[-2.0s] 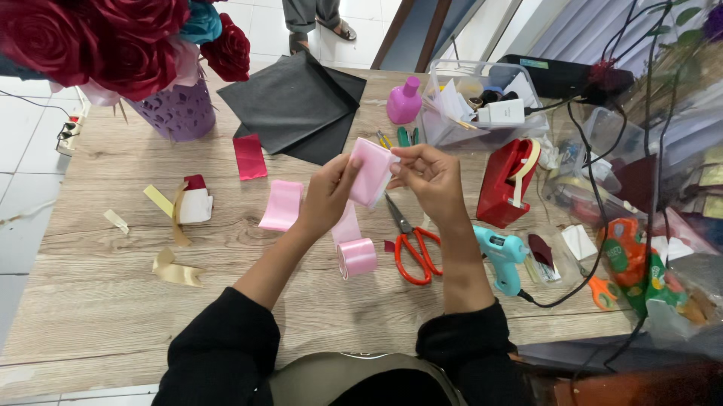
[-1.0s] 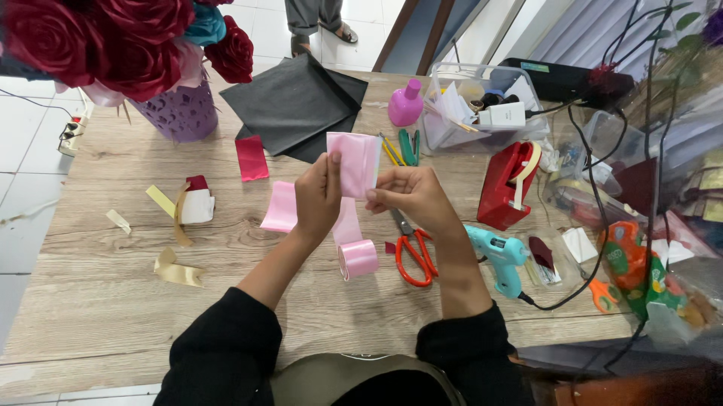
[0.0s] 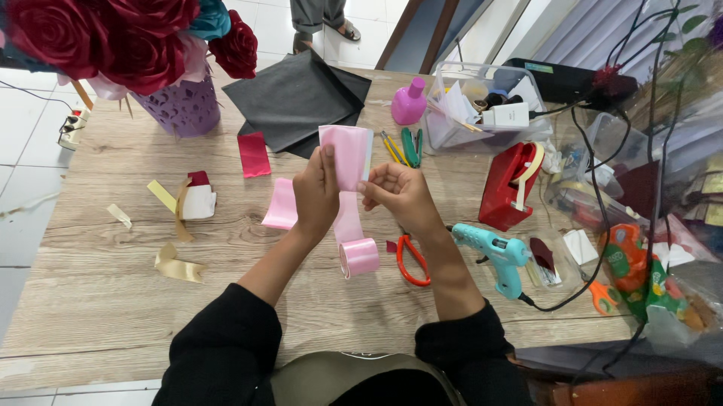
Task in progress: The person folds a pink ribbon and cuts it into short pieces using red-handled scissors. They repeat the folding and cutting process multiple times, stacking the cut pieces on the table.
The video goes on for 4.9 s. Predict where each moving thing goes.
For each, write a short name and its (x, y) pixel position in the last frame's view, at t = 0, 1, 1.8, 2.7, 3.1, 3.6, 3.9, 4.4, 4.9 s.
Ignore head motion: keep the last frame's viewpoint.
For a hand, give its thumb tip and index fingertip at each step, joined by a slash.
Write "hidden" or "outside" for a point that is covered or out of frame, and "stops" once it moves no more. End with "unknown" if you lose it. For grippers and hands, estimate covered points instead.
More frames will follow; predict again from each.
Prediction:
folded pink ribbon with white backing: (348, 157) (374, 172) (355, 194) (362, 194) (363, 194) (355, 175) (352, 162) stops
left hand: (328, 148)/(329, 175) (359, 165)/(356, 149) (383, 183)/(378, 157) (383, 172)/(380, 167) (383, 173)/(382, 168) (357, 151)/(351, 145) (383, 184)/(360, 165) (381, 192)/(364, 172) (379, 191)/(360, 161)
right hand: (359, 187)/(366, 181) (393, 167)/(399, 149) (377, 180)/(381, 174) (386, 171)/(387, 168) (387, 171)/(388, 167) (383, 188)/(382, 180) (381, 178)/(381, 171) (384, 190)/(383, 188) (381, 187)/(382, 187)

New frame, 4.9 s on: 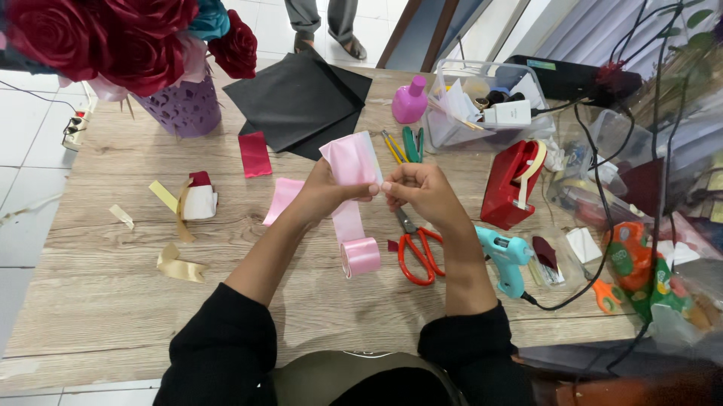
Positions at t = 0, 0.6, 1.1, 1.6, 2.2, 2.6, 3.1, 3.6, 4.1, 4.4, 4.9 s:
folded pink ribbon with white backing: (351, 161) (358, 168) (362, 167) (365, 170) (368, 169) (372, 194) (362, 193) (367, 174) (370, 180) (372, 169) (371, 168)
left hand: (379, 191)/(361, 161) (377, 202)/(365, 174) (373, 208)/(364, 178) (369, 208)/(365, 180) (367, 205)/(363, 180) (360, 223)/(362, 210) (372, 205)/(375, 201) (368, 190)/(375, 172) (354, 175)/(369, 156) (362, 182)/(365, 146) (366, 170)/(353, 143)
right hand: (382, 186)/(383, 187) (386, 179)/(391, 197) (398, 177)/(400, 191) (400, 180)/(406, 192) (403, 181)/(408, 195) (392, 186)/(382, 169) (379, 187)/(373, 170) (393, 171)/(389, 158) (395, 179)/(393, 171) (403, 171)/(390, 157) (386, 176)/(390, 136)

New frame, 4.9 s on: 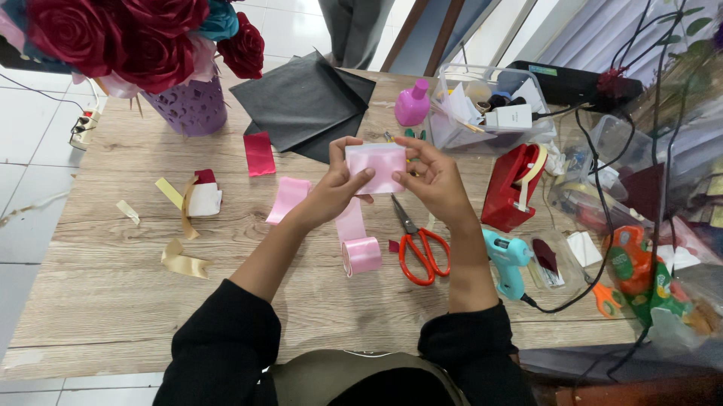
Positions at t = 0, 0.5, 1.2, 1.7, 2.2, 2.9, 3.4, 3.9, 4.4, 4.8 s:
folded pink ribbon with white backing: (376, 168) (371, 159) (367, 164) (371, 188) (360, 173) (356, 190) (362, 195) (361, 193) (349, 175) (362, 161)
left hand: (371, 170)/(359, 143) (364, 163)/(349, 132) (337, 144)/(352, 152) (369, 162)/(363, 164) (362, 144)/(360, 161) (378, 166)/(375, 161) (373, 167)/(372, 166) (380, 167)/(374, 166) (350, 141)/(347, 146) (348, 143)/(352, 141)
right hand: (391, 176)/(396, 136) (387, 178)/(390, 137) (392, 155)/(395, 147) (382, 160)/(378, 158) (382, 159)/(383, 157) (374, 177)/(382, 168) (385, 169)/(384, 169) (383, 170)/(382, 171) (362, 193)/(366, 186) (383, 172)/(386, 167)

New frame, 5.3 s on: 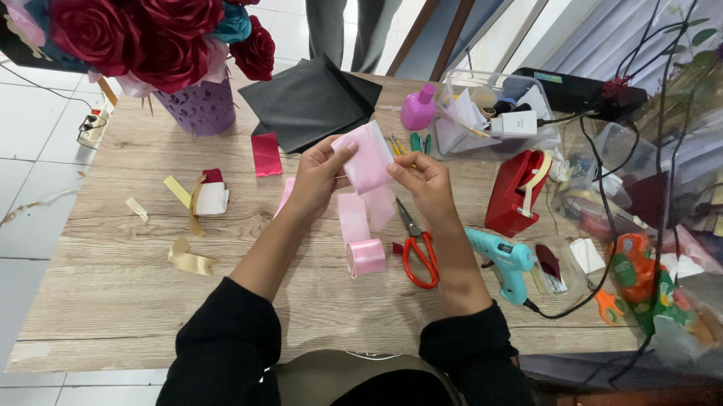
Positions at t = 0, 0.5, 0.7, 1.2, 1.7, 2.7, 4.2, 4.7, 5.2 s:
folded pink ribbon with white backing: (366, 159) (369, 155) (366, 149) (384, 153) (387, 165) (378, 157) (384, 161) (370, 142) (401, 165)
red-handled scissors: (417, 242) (417, 242) (417, 242) (417, 242) (417, 242) (424, 232) (431, 222) (415, 229) (403, 239)
left hand: (356, 146)/(358, 137) (368, 169)/(352, 127) (367, 171)/(350, 130) (358, 178)/(371, 146) (373, 171)/(369, 164) (364, 169)/(367, 143) (373, 175)/(371, 146) (355, 156)/(345, 119) (389, 175)/(382, 140)
right hand: (392, 165)/(395, 157) (403, 166)/(399, 151) (399, 170)/(397, 148) (400, 157)/(409, 161) (405, 164)/(410, 171) (415, 256)/(425, 228) (458, 204)/(397, 209) (395, 235)/(415, 209) (433, 177)/(430, 154)

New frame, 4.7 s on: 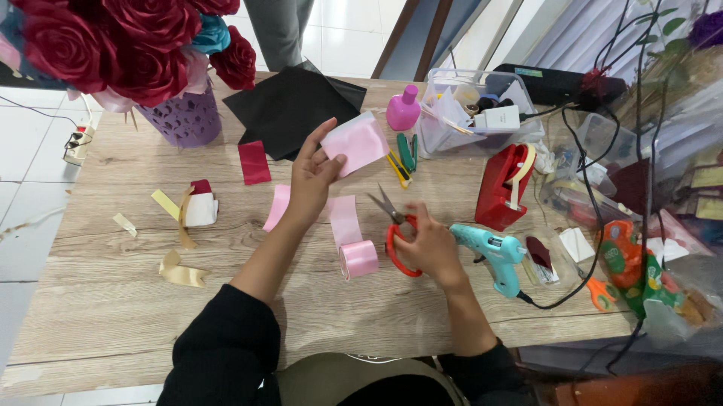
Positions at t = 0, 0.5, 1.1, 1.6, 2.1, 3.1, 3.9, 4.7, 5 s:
folded pink ribbon with white backing: (356, 144) (386, 165) (368, 175) (360, 168) (359, 174) (359, 166) (379, 197) (374, 205) (361, 185)
left hand: (341, 158)/(329, 123) (376, 176)/(367, 141) (351, 157)/(359, 164) (349, 154)/(349, 149) (351, 151)/(352, 150) (345, 158)/(348, 151) (373, 172)/(378, 167) (382, 183)/(384, 192) (352, 165)/(342, 163)
right hand: (386, 235)/(405, 208) (419, 175)/(414, 153) (389, 169)/(392, 156) (380, 181)/(385, 162) (380, 180)/(369, 158) (364, 183)/(362, 172) (391, 178)/(390, 186) (389, 181)/(377, 177) (381, 179)/(383, 166)

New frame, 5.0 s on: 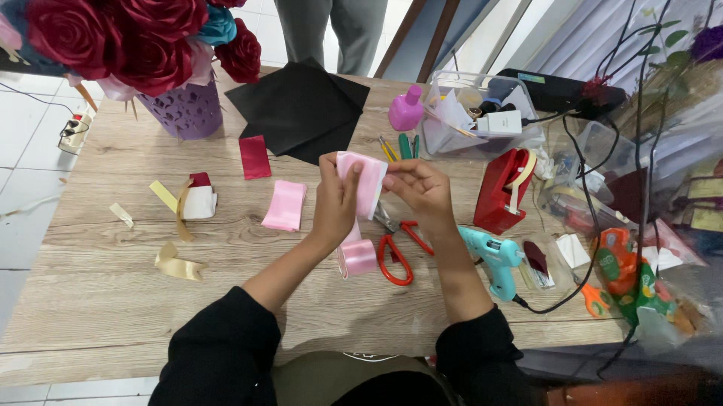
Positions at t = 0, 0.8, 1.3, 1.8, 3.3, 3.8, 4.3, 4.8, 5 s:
folded pink ribbon with white backing: (364, 184) (369, 192) (355, 164) (356, 165) (365, 166) (368, 166) (370, 162) (373, 162) (378, 164)
left hand: (356, 164)/(346, 161) (374, 171)/(386, 164) (383, 189)/(369, 173) (377, 193)/(367, 174) (370, 202)/(370, 184) (366, 200)/(366, 181) (365, 199)/(368, 180) (375, 187)/(372, 181) (379, 191)/(376, 185)
right hand: (384, 178)/(387, 165) (390, 174)/(392, 172) (381, 188)/(383, 181) (382, 190)/(382, 186) (400, 181)/(398, 181) (399, 185)/(399, 187) (403, 182)/(402, 185) (407, 177)/(405, 180) (416, 181)/(419, 159)

